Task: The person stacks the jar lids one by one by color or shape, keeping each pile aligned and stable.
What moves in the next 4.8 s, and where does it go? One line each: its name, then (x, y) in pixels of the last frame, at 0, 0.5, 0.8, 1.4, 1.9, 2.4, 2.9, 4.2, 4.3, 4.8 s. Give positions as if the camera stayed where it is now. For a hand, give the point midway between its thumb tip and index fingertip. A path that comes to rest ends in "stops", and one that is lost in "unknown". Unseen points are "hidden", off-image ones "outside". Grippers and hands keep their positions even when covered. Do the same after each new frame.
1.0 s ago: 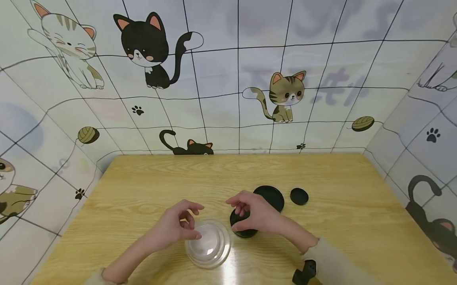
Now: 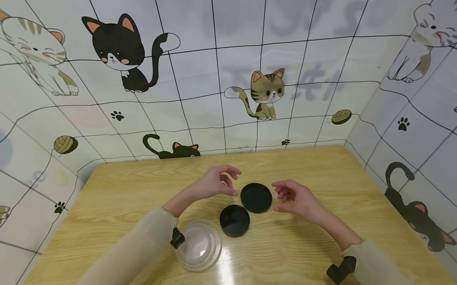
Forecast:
large black lid: (256, 198) (256, 198) (256, 198) (255, 197) (257, 194) (259, 199) (265, 219) (275, 243) (274, 241) (273, 239)
left hand: (242, 184) (247, 186) (248, 188) (247, 192) (248, 190) (249, 195) (253, 217) (264, 245) stops
right hand: (276, 197) (275, 203) (273, 204) (271, 202) (272, 198) (276, 201) (282, 221) (290, 239) (289, 238) (287, 236)

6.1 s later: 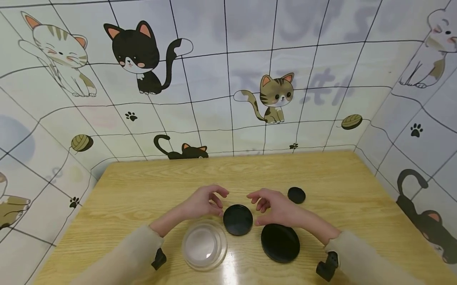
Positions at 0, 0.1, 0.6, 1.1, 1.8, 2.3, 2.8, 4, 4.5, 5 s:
medium black lid: (238, 220) (238, 220) (238, 220) (236, 214) (235, 214) (242, 212) (262, 225) (283, 239) (281, 239) (278, 239)
left hand: (228, 204) (228, 206) (230, 210) (230, 212) (229, 211) (235, 209) (252, 222) (271, 237) stops
right hand: (255, 209) (253, 209) (249, 214) (248, 214) (248, 211) (255, 210) (275, 222) (296, 234) (293, 236) (291, 236)

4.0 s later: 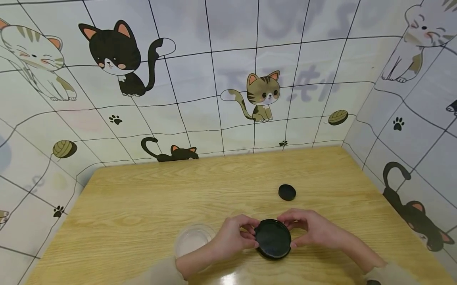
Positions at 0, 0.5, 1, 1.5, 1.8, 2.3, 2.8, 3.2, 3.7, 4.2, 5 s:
small black lid: (287, 192) (287, 192) (287, 192) (287, 192) (287, 192) (287, 192) (287, 192) (287, 192) (287, 192) (288, 192) (267, 209)
left hand: (262, 236) (261, 237) (259, 236) (256, 224) (263, 199) (277, 183) (284, 187) (285, 190) (286, 192) (286, 191) (265, 211)
right hand: (286, 232) (283, 234) (281, 234) (283, 225) (291, 208) (302, 190) (296, 190) (295, 192) (295, 192) (295, 192) (276, 210)

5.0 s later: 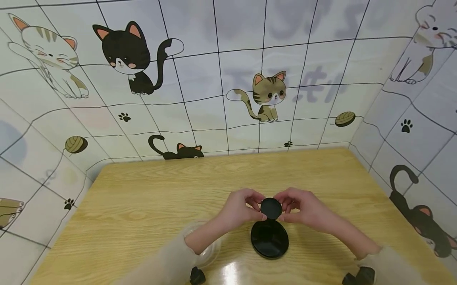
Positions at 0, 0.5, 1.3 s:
small black lid: (271, 208) (264, 229) (263, 237)
left hand: (269, 210) (263, 231) (261, 239)
right hand: (279, 210) (272, 229) (270, 237)

